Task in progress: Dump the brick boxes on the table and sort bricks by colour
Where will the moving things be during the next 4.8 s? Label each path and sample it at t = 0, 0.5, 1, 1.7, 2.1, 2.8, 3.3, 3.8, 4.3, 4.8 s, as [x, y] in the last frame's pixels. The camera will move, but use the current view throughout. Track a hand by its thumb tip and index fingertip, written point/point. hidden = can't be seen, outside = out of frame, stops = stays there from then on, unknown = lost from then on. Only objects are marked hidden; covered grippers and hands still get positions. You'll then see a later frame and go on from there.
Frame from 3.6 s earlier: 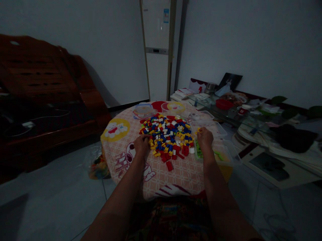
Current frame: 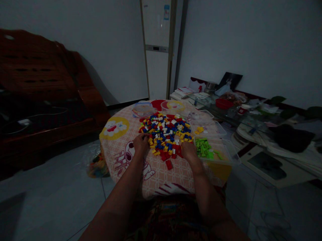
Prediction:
small yellow brick: hidden hidden hidden hidden [175, 143] [175, 143] [175, 143] [182, 135] hidden hidden
right hand: [181, 148]/[180, 148] [188, 139]/[188, 136] [190, 133]/[188, 132] [175, 144]/[175, 144] [178, 145]/[174, 142] [174, 145]/[174, 144] [174, 145]/[174, 144] [183, 137]/[182, 133] [183, 136]/[181, 135] [173, 143]/[172, 144]

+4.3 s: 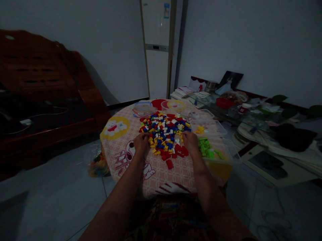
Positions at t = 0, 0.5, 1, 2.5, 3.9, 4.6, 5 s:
right hand: [184, 135]/[182, 135] [173, 143]/[172, 144] [173, 143]/[173, 143] [171, 143]/[168, 142] [193, 131]/[191, 128] [168, 148]/[167, 145] [174, 144]/[171, 141]

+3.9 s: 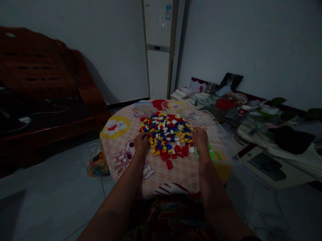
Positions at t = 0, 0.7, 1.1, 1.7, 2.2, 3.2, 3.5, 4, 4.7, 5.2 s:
small yellow brick: hidden hidden [174, 140] [172, 148] hidden hidden hidden hidden hidden hidden
right hand: [193, 131]/[191, 128] [168, 148]/[167, 145] [174, 144]/[171, 141] [171, 150]/[170, 151] [167, 152]/[168, 148] [198, 131]/[199, 128] [175, 142]/[172, 141] [168, 148]/[164, 146] [175, 142]/[171, 140] [201, 131]/[199, 126]

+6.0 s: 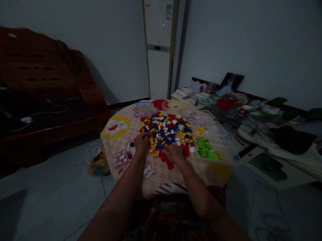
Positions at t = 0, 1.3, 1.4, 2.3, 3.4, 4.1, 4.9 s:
right hand: [163, 151]/[165, 152] [169, 148]/[168, 151] [171, 146]/[169, 149] [179, 139]/[175, 139] [170, 145]/[170, 144] [194, 132]/[193, 130] [168, 148]/[164, 148]

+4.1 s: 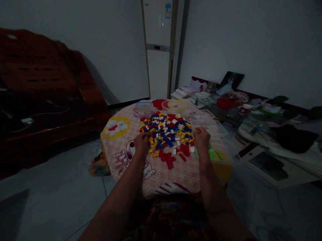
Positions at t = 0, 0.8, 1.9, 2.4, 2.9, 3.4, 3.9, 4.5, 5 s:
right hand: [194, 132]/[193, 130] [168, 148]/[165, 148] [169, 147]/[165, 145] [168, 148]/[164, 147] [167, 148]/[164, 148] [167, 148]/[164, 148] [166, 148]/[163, 146] [164, 147]/[162, 148] [177, 139]/[174, 136]

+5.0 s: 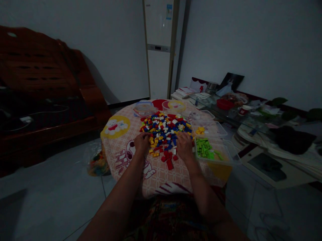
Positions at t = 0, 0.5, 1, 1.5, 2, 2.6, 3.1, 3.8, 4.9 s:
right hand: [177, 140]/[174, 136] [177, 141]/[174, 139] [165, 151]/[161, 148] [166, 147]/[163, 144] [158, 156]/[155, 154] [161, 152]/[158, 150] [180, 139]/[177, 137] [161, 149]/[158, 149] [158, 154]/[157, 151]

